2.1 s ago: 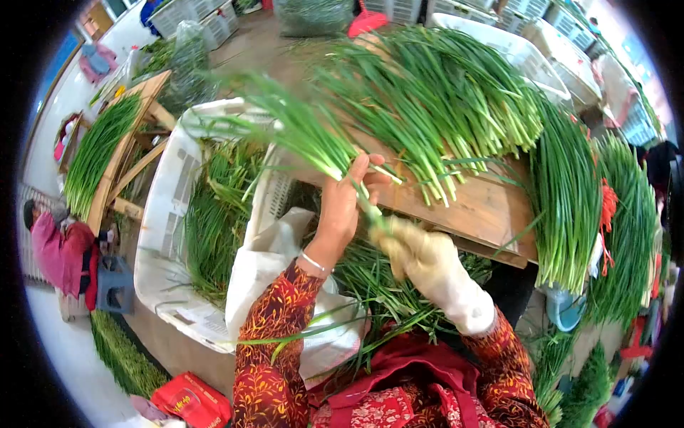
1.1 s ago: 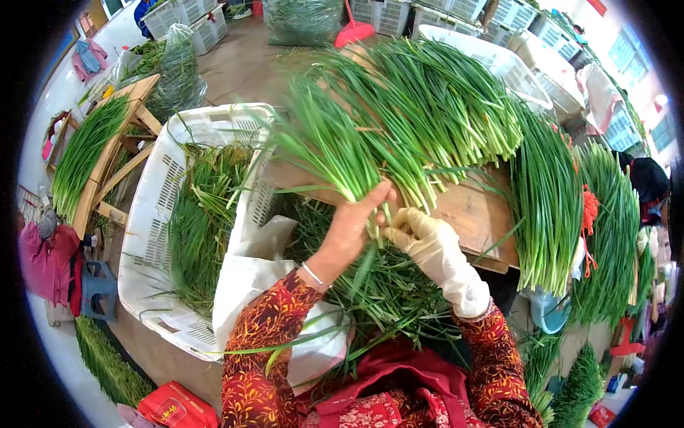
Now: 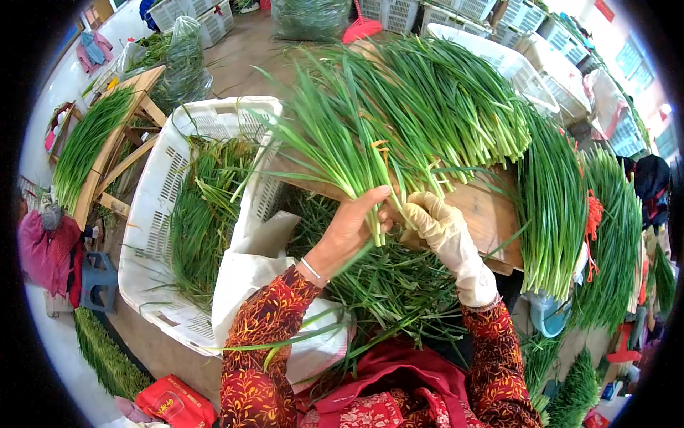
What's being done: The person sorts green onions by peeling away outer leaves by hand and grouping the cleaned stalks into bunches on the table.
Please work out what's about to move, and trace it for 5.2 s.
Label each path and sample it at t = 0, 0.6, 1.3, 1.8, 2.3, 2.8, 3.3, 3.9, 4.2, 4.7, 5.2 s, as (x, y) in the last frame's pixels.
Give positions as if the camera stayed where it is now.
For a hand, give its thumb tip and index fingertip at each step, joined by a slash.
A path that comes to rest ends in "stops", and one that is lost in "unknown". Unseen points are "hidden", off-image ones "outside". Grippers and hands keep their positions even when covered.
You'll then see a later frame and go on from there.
bunch of green onions: (342, 150) (331, 129) (237, 137) (257, 136) (332, 152) (339, 150) (315, 143) (261, 132) (299, 128) (326, 121) (223, 146)
left hand: (385, 190)/(392, 189) (368, 176)/(382, 174) (281, 134)/(290, 119) (279, 130)/(284, 115) (384, 181)/(392, 178) (391, 191)/(393, 183) (356, 167)/(368, 164) (306, 142)/(320, 141) (348, 161)/(359, 165) (357, 175)/(369, 189) (243, 130)/(260, 120)
right hand: (407, 209)/(406, 207) (410, 173)/(411, 141) (500, 89)/(486, 104) (363, 312)/(348, 301) (434, 192)/(438, 194) (404, 209)/(405, 206) (409, 248)/(406, 218) (388, 340)/(379, 324) (384, 123)/(377, 90) (393, 60)/(388, 60) (452, 282)/(438, 269)

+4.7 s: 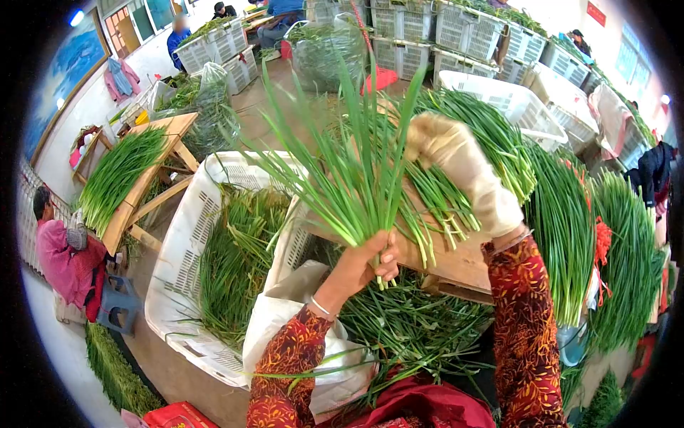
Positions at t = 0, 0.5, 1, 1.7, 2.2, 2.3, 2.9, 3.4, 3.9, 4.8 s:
bunch of green onions: (355, 187) (267, 205) (336, 205) (334, 205) (355, 202) (345, 199) (307, 208) (353, 211) (364, 210) (355, 212)
left hand: (381, 232)/(391, 244) (284, 192)/(298, 184) (373, 220)/(380, 222) (376, 222)/(382, 224) (392, 233)/(394, 236) (383, 223)/(386, 225) (356, 212)/(362, 208) (403, 239)/(404, 237) (406, 243)/(408, 238) (401, 235)/(404, 238)
right hand: (407, 132)/(404, 130) (461, 317)/(449, 307) (437, 230)/(441, 234) (429, 247)/(441, 247) (444, 253)/(454, 244) (448, 244)/(457, 235) (443, 256)/(452, 246) (448, 243)/(440, 250) (419, 267)/(417, 263) (451, 234)/(461, 232)

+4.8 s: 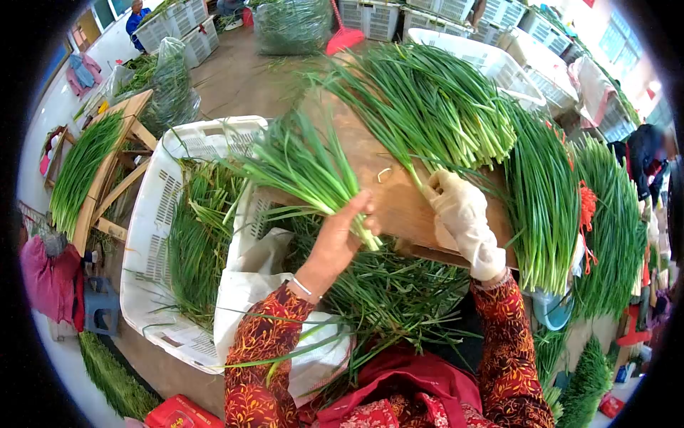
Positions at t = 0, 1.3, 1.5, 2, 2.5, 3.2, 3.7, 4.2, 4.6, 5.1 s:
bunch of green onions: (312, 171) (283, 159) (271, 160) (309, 172) (307, 170) (301, 170) (297, 172) (302, 172) (303, 172) (314, 172)
left hand: (366, 195)/(370, 197) (338, 171)/(341, 161) (339, 181)/(342, 175) (361, 201)/(364, 194) (362, 199)/(363, 196) (353, 197)/(363, 197) (343, 191)/(354, 187) (361, 201)/(361, 191) (361, 202)/(363, 193) (364, 203)/(373, 202)
right hand: (424, 192)/(436, 190) (405, 212)/(408, 211) (424, 196)/(430, 195) (388, 223)/(399, 214) (432, 174)/(439, 174) (379, 238)/(401, 223) (410, 195)/(416, 201) (383, 206)/(378, 199) (380, 208)/(379, 202) (390, 208)/(386, 203)

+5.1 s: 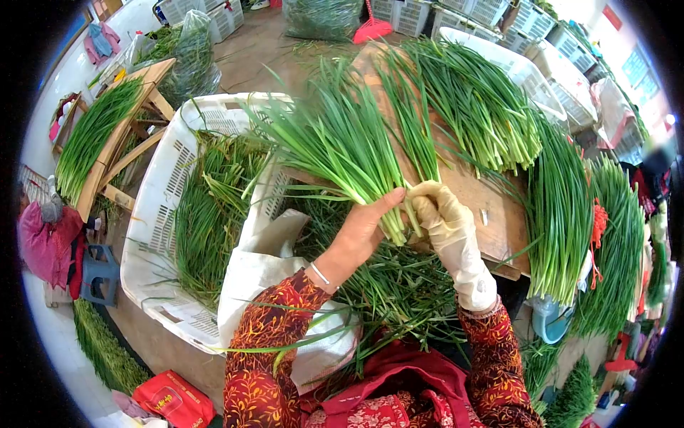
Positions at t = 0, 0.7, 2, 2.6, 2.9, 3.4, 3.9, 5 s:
bunch of green onions: (347, 155) (345, 153) (339, 158) (348, 156) (361, 151) (344, 148) (344, 143) (350, 150)
left hand: (397, 192)/(403, 192) (397, 194)/(407, 190) (378, 182)/(386, 176) (398, 190)/(405, 187) (399, 194)/(406, 193) (384, 177)/(390, 177) (389, 182)/(392, 182) (406, 199)/(408, 191)
right hand: (423, 200)/(418, 194) (411, 180)/(416, 175) (447, 215)/(451, 212) (449, 192)/(450, 190) (418, 220)/(419, 215) (447, 200)/(456, 199) (448, 197)/(459, 199) (437, 215)/(443, 207)

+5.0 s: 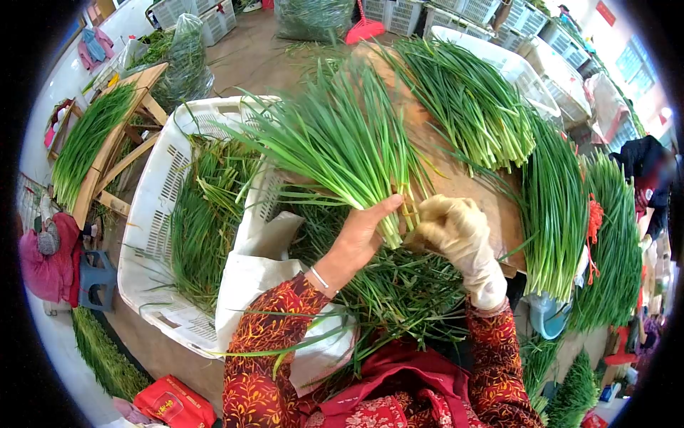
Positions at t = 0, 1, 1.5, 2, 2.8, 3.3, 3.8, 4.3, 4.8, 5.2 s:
left hand: (399, 200)/(401, 191) (401, 205)/(401, 189) (392, 199)/(389, 183) (401, 206)/(400, 192) (378, 184)/(386, 177) (407, 209)/(407, 196) (405, 209)/(404, 197) (404, 214)/(403, 203) (382, 191)/(394, 182) (382, 194)/(390, 189)
right hand: (430, 215)/(436, 206) (419, 196)/(419, 191) (474, 170)/(473, 174) (412, 193)/(420, 187) (447, 189)/(454, 185) (415, 191)/(411, 193) (416, 175)/(413, 180) (535, 60)/(519, 61) (434, 240)/(442, 233) (437, 189)/(438, 190)

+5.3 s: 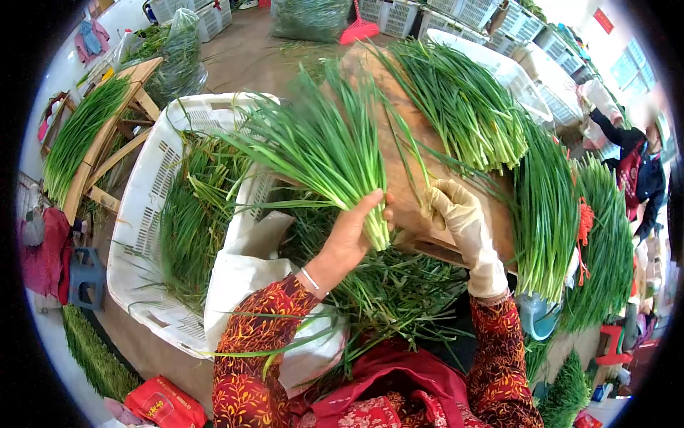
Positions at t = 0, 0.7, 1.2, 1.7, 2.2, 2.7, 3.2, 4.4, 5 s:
bunch of green onions: (333, 155) (355, 168) (407, 213) (425, 233) (532, 252) (584, 230) (562, 233) (553, 225) (552, 228)
left hand: (382, 194)/(388, 192) (402, 212)/(417, 201) (472, 263)/(471, 238) (473, 287)/(474, 268) (540, 344)/(551, 305) (609, 195)/(599, 197) (572, 255)/(574, 247) (553, 225)/(515, 197) (574, 243)/(550, 210)
right hand: (431, 193)/(425, 196) (412, 236)/(408, 229) (509, 240)/(485, 216) (474, 308)/(492, 272) (508, 348)/(521, 302) (554, 288)/(554, 283) (552, 285)/(547, 287) (574, 266)/(567, 258) (563, 235)/(559, 224)

